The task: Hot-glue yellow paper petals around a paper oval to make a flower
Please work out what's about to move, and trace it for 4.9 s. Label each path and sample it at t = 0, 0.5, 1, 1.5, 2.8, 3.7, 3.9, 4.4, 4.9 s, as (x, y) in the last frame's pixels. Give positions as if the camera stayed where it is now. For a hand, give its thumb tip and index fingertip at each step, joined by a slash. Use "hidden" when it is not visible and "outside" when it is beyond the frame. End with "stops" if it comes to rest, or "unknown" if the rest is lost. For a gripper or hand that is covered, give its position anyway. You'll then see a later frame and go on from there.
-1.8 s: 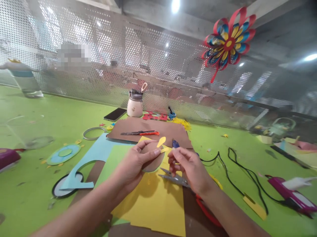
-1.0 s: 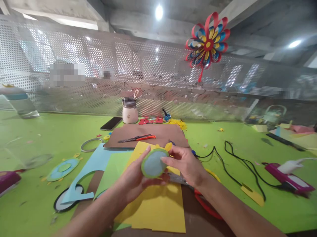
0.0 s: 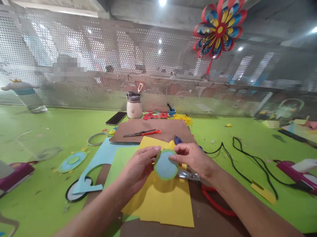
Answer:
left hand: (161, 148)/(161, 156) (167, 154)/(165, 158) (167, 154)/(162, 159) (168, 153)/(162, 159) (167, 154)/(163, 157) (167, 156)/(163, 155) (167, 155)/(163, 157) (167, 154)/(164, 159) (164, 152)/(163, 157)

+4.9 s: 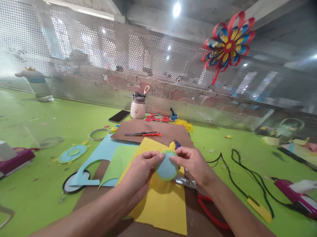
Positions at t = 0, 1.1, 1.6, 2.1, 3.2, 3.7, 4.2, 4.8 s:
paper oval with yellow petals: (167, 166) (168, 168) (168, 167) (167, 167) (159, 156) (159, 160) (145, 140) (140, 140)
left hand: (166, 154)/(163, 159) (158, 152)/(161, 153) (166, 157)/(162, 162) (167, 164)/(168, 163) (161, 152)/(165, 156) (164, 154)/(167, 159) (153, 137)/(151, 135) (148, 137)/(142, 134)
right hand: (170, 158)/(172, 161) (171, 159)/(174, 162) (171, 159)/(173, 162) (171, 159)/(172, 161) (170, 156)/(166, 156) (167, 160)/(168, 163) (167, 166)/(167, 169) (167, 158)/(168, 160)

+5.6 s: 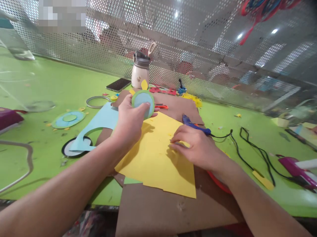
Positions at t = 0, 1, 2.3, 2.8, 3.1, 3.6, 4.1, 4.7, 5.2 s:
paper oval with yellow petals: (143, 104) (149, 109) (170, 116) (168, 119) (164, 118) (168, 112) (161, 112) (155, 109) (161, 112)
small yellow paper petal: hidden hidden (176, 122) (168, 131) (169, 130) (178, 126) (172, 128) hidden hidden
left hand: (152, 104)/(143, 99) (159, 107)/(155, 104) (167, 121)/(166, 121) (174, 117)/(168, 125) (163, 116)/(164, 120) (171, 114)/(169, 112) (162, 115)/(160, 113) (155, 111)/(155, 109) (160, 111)/(160, 110)
right hand: (172, 143)/(172, 146) (168, 139)/(165, 144) (178, 124)/(174, 128) (172, 134)/(164, 133) (174, 135)/(168, 134) (178, 126)/(176, 132) (173, 131)/(168, 133) (198, 121)/(192, 119) (195, 131)/(188, 128)

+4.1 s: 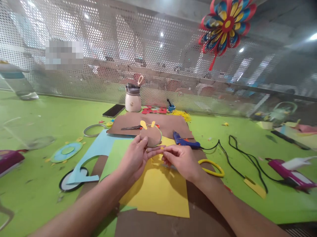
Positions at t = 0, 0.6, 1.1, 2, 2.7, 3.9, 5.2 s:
paper oval with yellow petals: (151, 136) (146, 134) (152, 136) (156, 141) (161, 144) (162, 145) (159, 143)
blue hot glue gun: (183, 142) (183, 142) (180, 143) (185, 133) (178, 141) (180, 140) (186, 137)
left hand: (152, 139)/(150, 138) (146, 136)/(147, 134) (150, 135)/(151, 134) (157, 140)/(155, 142) (161, 142)/(159, 147) (160, 144)/(158, 150) (157, 142)/(155, 148)
right hand: (163, 152)/(159, 154) (185, 138)/(181, 137) (188, 146)/(181, 144) (189, 141)/(183, 147) (183, 152)/(182, 159) (183, 150)/(185, 159) (188, 148)/(188, 154)

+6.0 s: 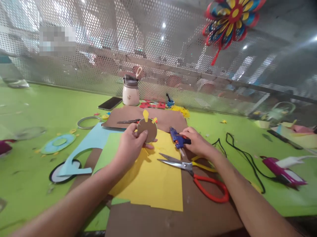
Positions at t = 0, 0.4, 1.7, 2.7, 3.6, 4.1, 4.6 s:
paper oval with yellow petals: (147, 130) (139, 130) (147, 131) (153, 138) (149, 135) (150, 141) (151, 141)
small yellow paper petal: hidden hidden (157, 145) (161, 140) (177, 136) hidden hidden
left hand: (151, 132)/(146, 129) (143, 131)/(138, 128) (154, 138)/(143, 139) (155, 145)/(149, 141) (149, 133)/(144, 127) (150, 138)/(146, 131) (150, 137)/(146, 130)
right hand: (184, 144)/(179, 138) (167, 151)/(167, 155) (158, 148)/(158, 147) (160, 141)/(160, 141) (182, 139)/(179, 140) unknown

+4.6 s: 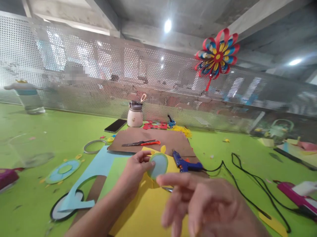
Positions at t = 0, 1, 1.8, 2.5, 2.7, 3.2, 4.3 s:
paper oval with yellow petals: (158, 166) (164, 177) (165, 174) (159, 169) (154, 168) (152, 166) (153, 165)
small yellow paper petal: hidden (178, 174) (177, 176) (185, 174) (184, 172) (183, 159) (172, 163)
left hand: (157, 162)/(153, 154) (166, 162)/(170, 171) (166, 161)/(167, 172) (161, 158)/(161, 167) (156, 158)/(155, 164) (156, 154)/(153, 160) (157, 155)/(156, 158)
right hand: outside (180, 177)/(180, 179) (179, 179)/(178, 183) (188, 177)/(187, 179) (187, 173)/(185, 175) (182, 163)/(184, 163) (172, 164)/(171, 166)

